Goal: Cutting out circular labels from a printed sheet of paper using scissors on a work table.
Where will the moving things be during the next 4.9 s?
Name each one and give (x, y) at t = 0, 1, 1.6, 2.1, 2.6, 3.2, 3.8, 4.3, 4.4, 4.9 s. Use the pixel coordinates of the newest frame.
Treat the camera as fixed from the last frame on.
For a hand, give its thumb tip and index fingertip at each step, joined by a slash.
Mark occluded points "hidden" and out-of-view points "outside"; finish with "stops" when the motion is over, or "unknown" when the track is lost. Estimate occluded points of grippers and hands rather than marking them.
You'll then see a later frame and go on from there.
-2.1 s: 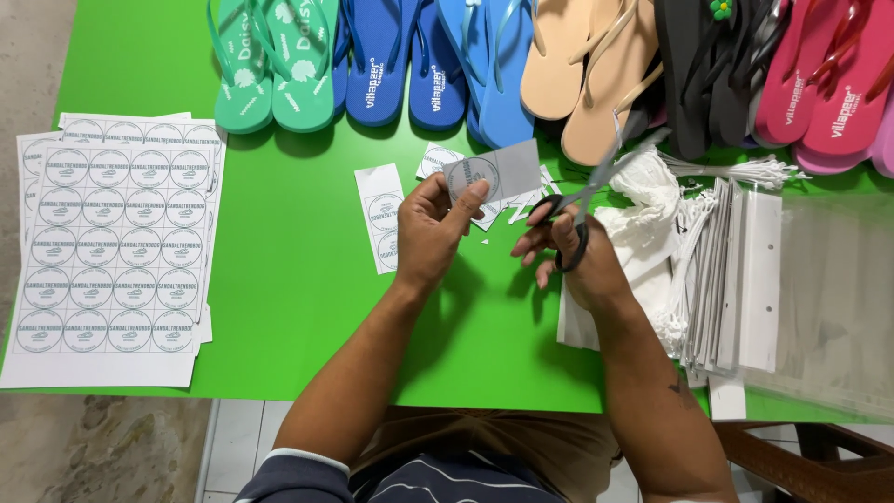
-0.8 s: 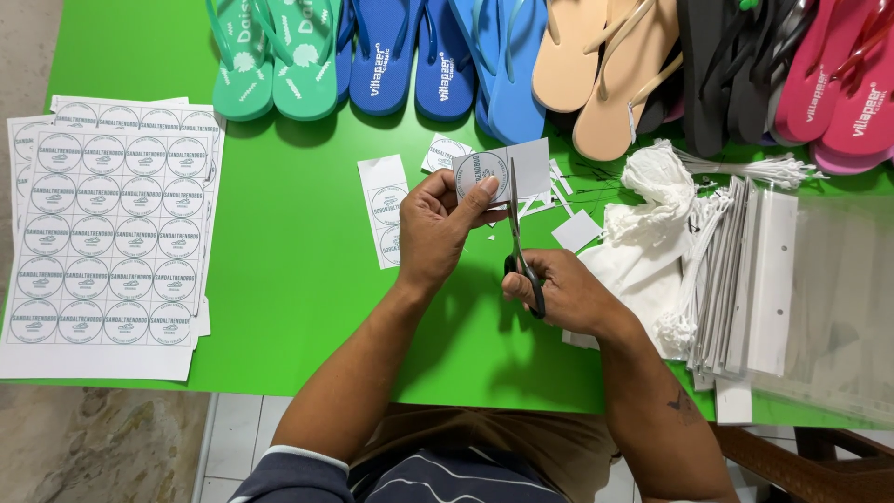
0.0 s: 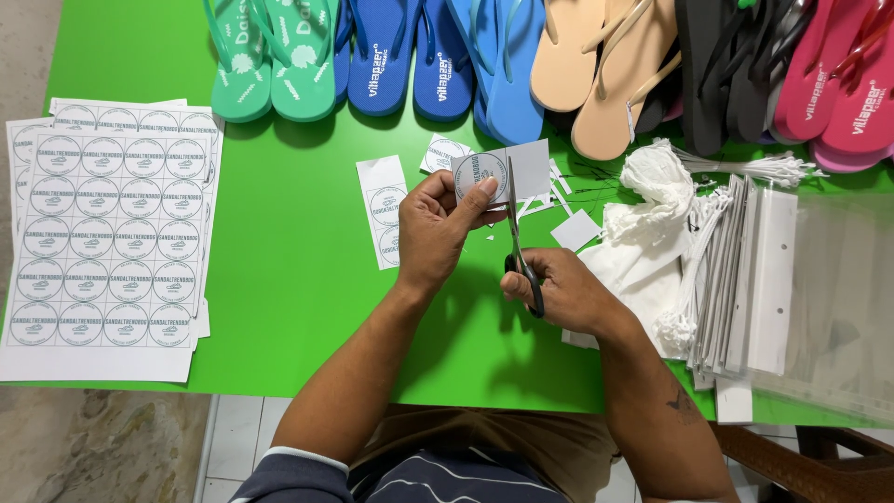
black-handled scissors: (515, 243) (515, 243) (512, 241) (511, 241) (504, 244) (505, 244) (507, 243) (622, 198) (625, 218) (624, 190)
paper label with round logo: (496, 175) (492, 174) (487, 171) (484, 171) (476, 175) (477, 179) (476, 182) (498, 200) (508, 213) (536, 190)
left hand: (495, 180)/(485, 191) (491, 178)/(480, 191) (486, 177)/(476, 189) (483, 168)/(476, 179) (472, 166)/(468, 182) (476, 169)/(471, 183) (480, 171)/(475, 186) (517, 216)/(505, 207) (523, 230)/(511, 208) (477, 171)/(478, 167)
right hand: (498, 271)/(515, 296) (494, 269)/(512, 296) (494, 267)/(510, 296) (490, 271)/(511, 297) (483, 277)/(508, 302) (486, 278)/(508, 301) (485, 273)/(509, 297) (560, 203)/(561, 205) (542, 215)/(577, 192) (554, 206)/(592, 194)

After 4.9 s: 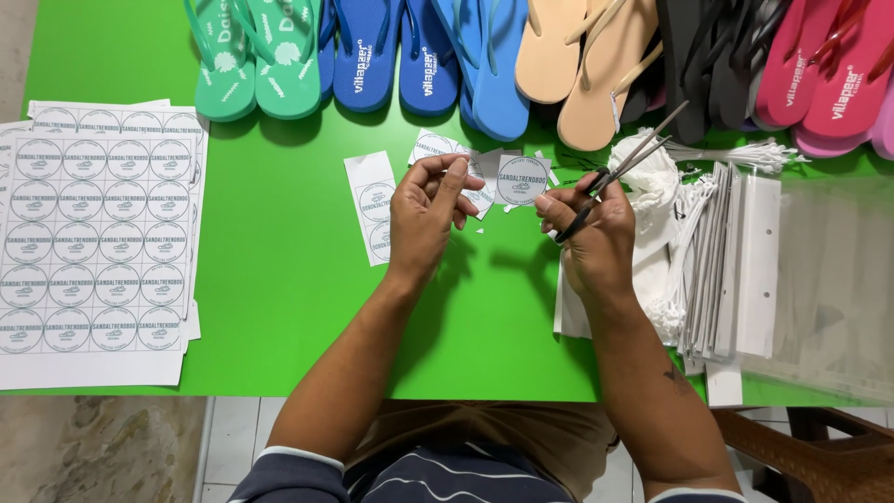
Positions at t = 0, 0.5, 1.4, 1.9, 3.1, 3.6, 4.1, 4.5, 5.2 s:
black-handled scissors: (609, 179) (606, 180) (601, 197) (600, 192) (598, 179) (598, 174) (604, 171) (602, 173) (591, 175)
paper label with round logo: (522, 182) (515, 187) (499, 198) (483, 179) (485, 194) (449, 193) stops
paper strip of printed labels: (372, 207) (372, 207) (372, 207) (372, 207) (372, 207) (372, 207) (372, 207) (372, 207) (384, 226)
left hand: (462, 163)/(464, 159) (505, 193)/(498, 194) (495, 183)/(489, 185) (496, 187)/(486, 192) (496, 188)/(486, 188) (422, 146)/(400, 126) (367, 161)/(332, 149) (395, 175)/(346, 159) (398, 182)/(357, 166)
right hand: (541, 196)/(578, 184) (542, 194)/(571, 188) (522, 208)/(559, 192) (525, 204)/(547, 195) (529, 203)/(557, 188) (537, 190)/(561, 182) (548, 179)/(573, 175) (543, 183)/(571, 179) (539, 184)/(566, 180)

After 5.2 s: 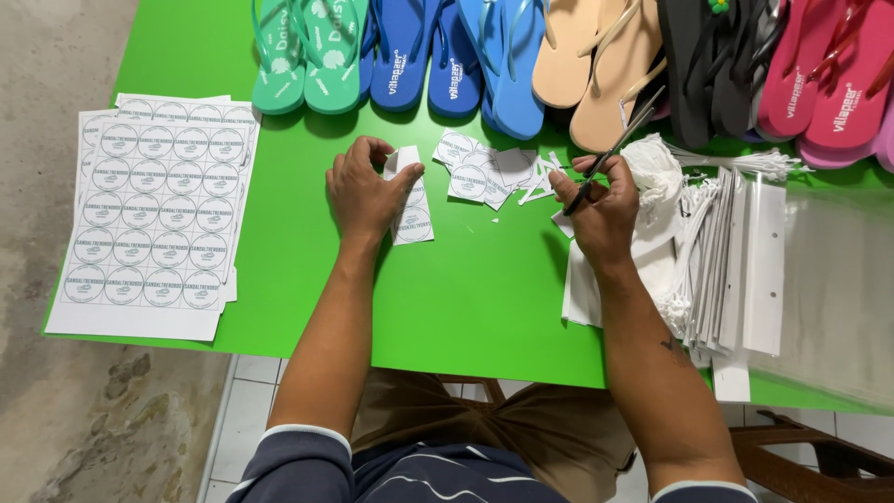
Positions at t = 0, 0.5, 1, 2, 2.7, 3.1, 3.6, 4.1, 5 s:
black-handled scissors: (598, 165) (594, 166) (608, 170) (568, 204) (635, 188) (545, 190) (496, 228) stops
paper strip of printed labels: (409, 198) (403, 191) (395, 160) (461, 161) (496, 154) (431, 109) (426, 109) (450, 130) (450, 130)
left hand: (422, 171)/(387, 155) (422, 168)/(392, 152) (411, 131)/(400, 152) (454, 155)/(448, 175) (502, 184)/(494, 197) (443, 152)/(448, 161) (438, 156)/(433, 145) (485, 170)/(460, 155) (468, 169)/(459, 156)
right hand: (550, 172)/(576, 171) (544, 174)/(570, 171) (544, 178)/(558, 176) (500, 234)/(528, 195) (555, 181)/(593, 165) (512, 220)/(504, 227) (488, 267)/(509, 284) (482, 256)/(506, 279) (484, 254)/(502, 277)

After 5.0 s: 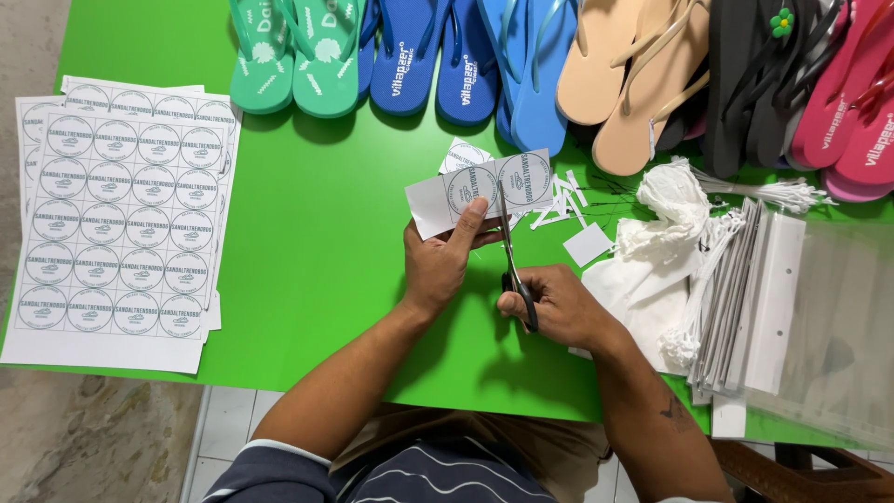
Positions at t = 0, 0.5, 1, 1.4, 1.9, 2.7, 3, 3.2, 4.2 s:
left hand: (483, 202)/(472, 182) (483, 202)/(472, 182) (483, 200)/(475, 182) (484, 199)/(478, 183) (487, 195)/(479, 184) (491, 199)/(487, 190) (489, 199)/(484, 190) (488, 199)/(484, 191) (497, 206)/(494, 195)

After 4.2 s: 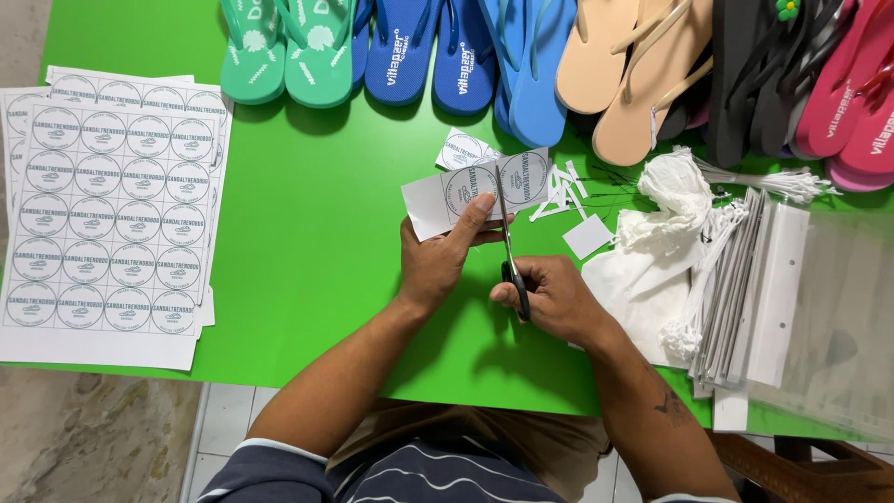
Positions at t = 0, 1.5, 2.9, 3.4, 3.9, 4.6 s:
black-handled scissors: (508, 250) (545, 230) (639, 194) (632, 214) (639, 218) (531, 239)
paper strip of printed labels: (471, 193) (389, 198) stops
paper label with round logo: hidden (519, 210) (517, 200) (526, 206) (529, 203) (475, 165)
left hand: (496, 196)/(493, 185) (416, 183)/(457, 201) (533, 210)/(519, 206) (537, 211)/(527, 214) (537, 216)/(524, 222) (485, 169)/(482, 176)
right hand: (488, 287)/(510, 304) (521, 256)/(521, 287) (589, 197)/(577, 214) (548, 216)/(590, 196) (554, 215)/(590, 198) (511, 272)/(507, 285)

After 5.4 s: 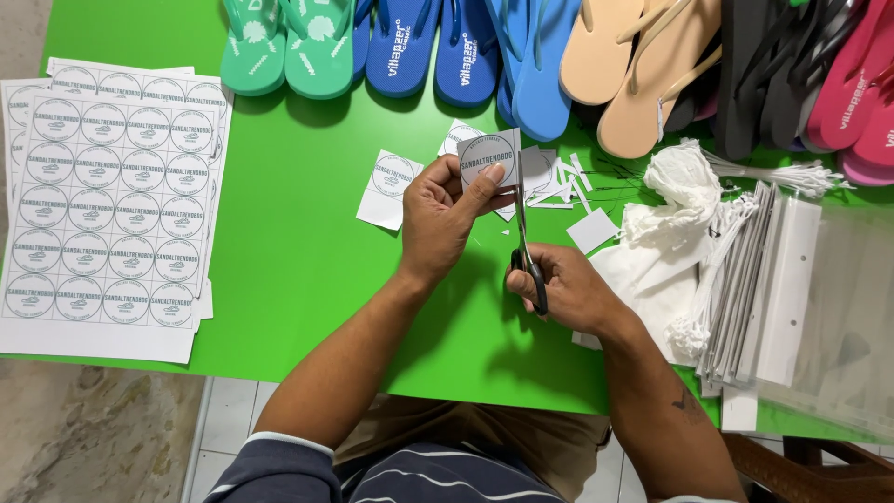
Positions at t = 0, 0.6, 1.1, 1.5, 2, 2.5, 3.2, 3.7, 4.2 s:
paper label with round logo: (489, 161) (492, 163) (493, 164) (493, 163) (490, 162) (489, 162) (477, 169) stops

